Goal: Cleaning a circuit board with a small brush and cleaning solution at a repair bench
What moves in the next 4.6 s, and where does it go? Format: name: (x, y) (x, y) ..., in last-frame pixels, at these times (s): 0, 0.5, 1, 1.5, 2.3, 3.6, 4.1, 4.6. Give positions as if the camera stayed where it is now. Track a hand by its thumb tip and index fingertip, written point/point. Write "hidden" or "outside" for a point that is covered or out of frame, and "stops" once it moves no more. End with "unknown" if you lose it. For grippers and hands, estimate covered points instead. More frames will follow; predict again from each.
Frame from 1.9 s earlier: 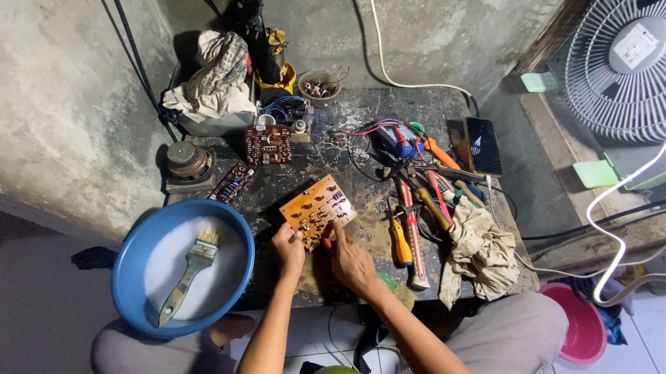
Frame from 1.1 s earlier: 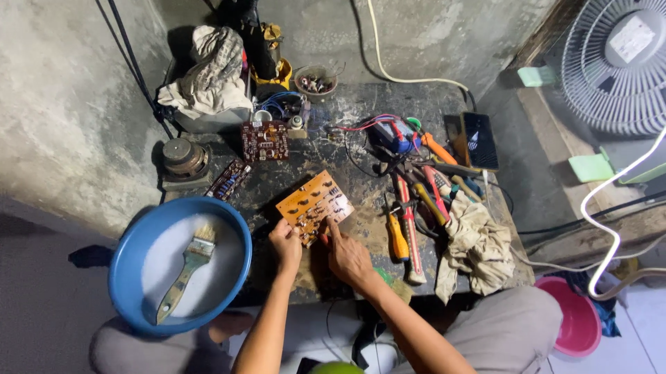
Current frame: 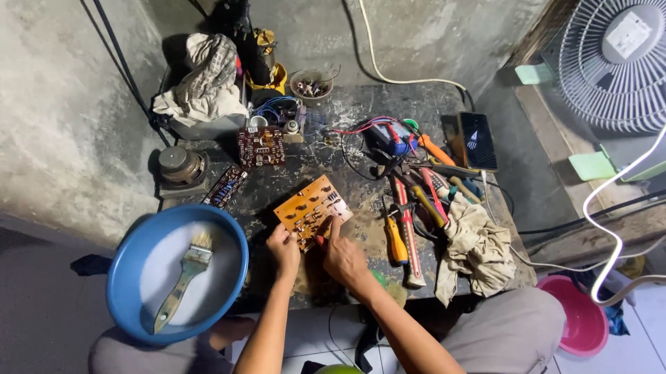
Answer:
green paintbrush with red tip: (378, 277) (376, 278) (375, 278) (377, 278) (381, 279) (349, 210) (349, 194) (338, 182)
right hand: (326, 242)/(336, 216) (334, 245)/(335, 215) (333, 247)/(339, 218) (329, 258)/(343, 221) (329, 253)/(338, 218) (350, 229)/(346, 229) (355, 206)/(353, 202) (353, 181)/(348, 175)

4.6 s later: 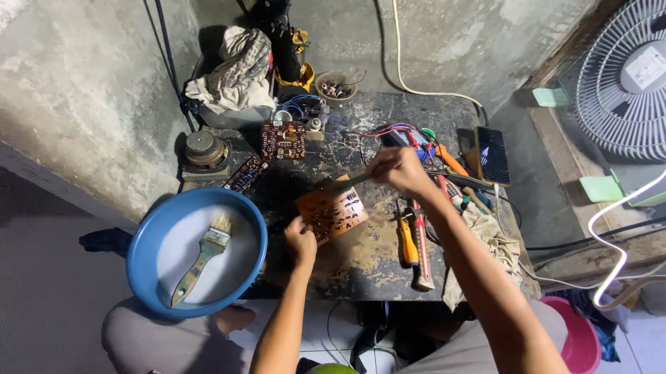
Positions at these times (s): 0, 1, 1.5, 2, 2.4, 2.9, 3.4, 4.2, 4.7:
green paintbrush with red tip: (356, 180) (313, 197) (334, 206) (357, 211) (334, 241) (339, 232) (363, 226) (320, 232) (326, 227)
right hand: (371, 181)/(367, 174) (332, 197)/(326, 188) (343, 201)/(345, 194) (373, 209)/(378, 202) (350, 260)/(349, 267) (346, 248)/(347, 254) (386, 203)/(386, 216) (317, 236)/(322, 206) (325, 239)/(325, 206)

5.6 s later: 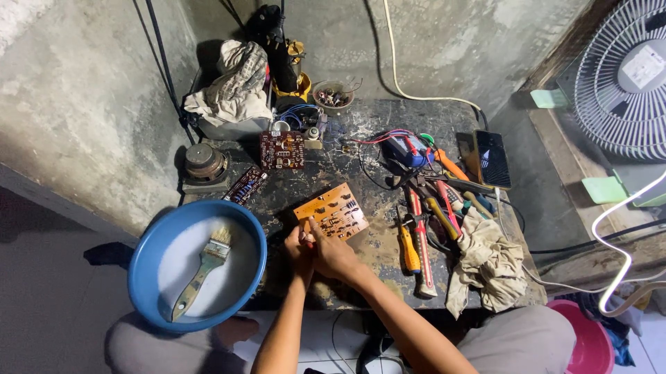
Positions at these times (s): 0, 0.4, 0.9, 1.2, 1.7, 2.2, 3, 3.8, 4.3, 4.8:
green paintbrush with red tip: (311, 245) (313, 241) (324, 231) (323, 230) (315, 237) (317, 235) (328, 234) (324, 242) stops
left hand: (312, 236)/(316, 237) (314, 236)/(314, 235) (317, 231)/(308, 220) (316, 230)/(308, 219) (311, 233)/(316, 232) (312, 235)/(311, 226) (313, 234)/(307, 224) stops
right hand: (310, 250)/(310, 219) (311, 245)/(309, 220) (318, 234)/(320, 211) (317, 233)/(320, 210) (309, 237)/(309, 214) (316, 246)/(314, 214) (321, 233)/(321, 210) (326, 254)/(324, 219) (323, 250)/(323, 217) (322, 247)/(322, 216)

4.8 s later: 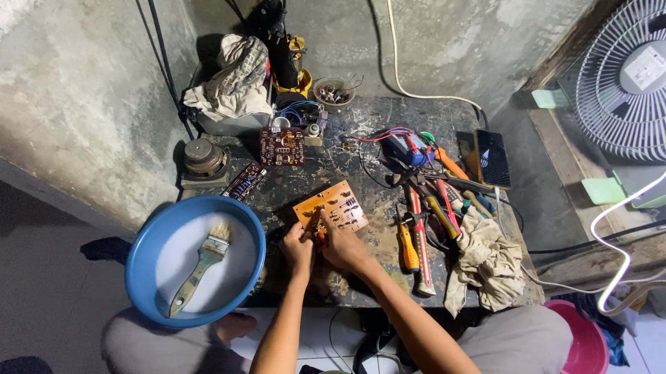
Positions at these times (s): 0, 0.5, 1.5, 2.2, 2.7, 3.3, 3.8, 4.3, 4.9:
green paintbrush with red tip: (322, 237) (323, 237) (330, 232) (351, 232) (362, 230) (346, 238) (347, 232) (369, 220) (374, 240)
left hand: (310, 231)/(304, 221) (312, 231)/(302, 221) (315, 228)/(313, 217) (311, 231)/(309, 221) (308, 236)/(309, 237) (306, 240)/(311, 226) (309, 236)/(310, 227) (307, 237)/(311, 230) (308, 238)/(315, 229)
right hand: (320, 245)/(320, 213) (321, 247)/(320, 213) (326, 247)/(323, 224) (376, 228)/(372, 225) (393, 248)/(391, 241) (377, 253)/(374, 251) (374, 256)/(370, 254) (398, 242)/(395, 245) (396, 266)/(395, 264)

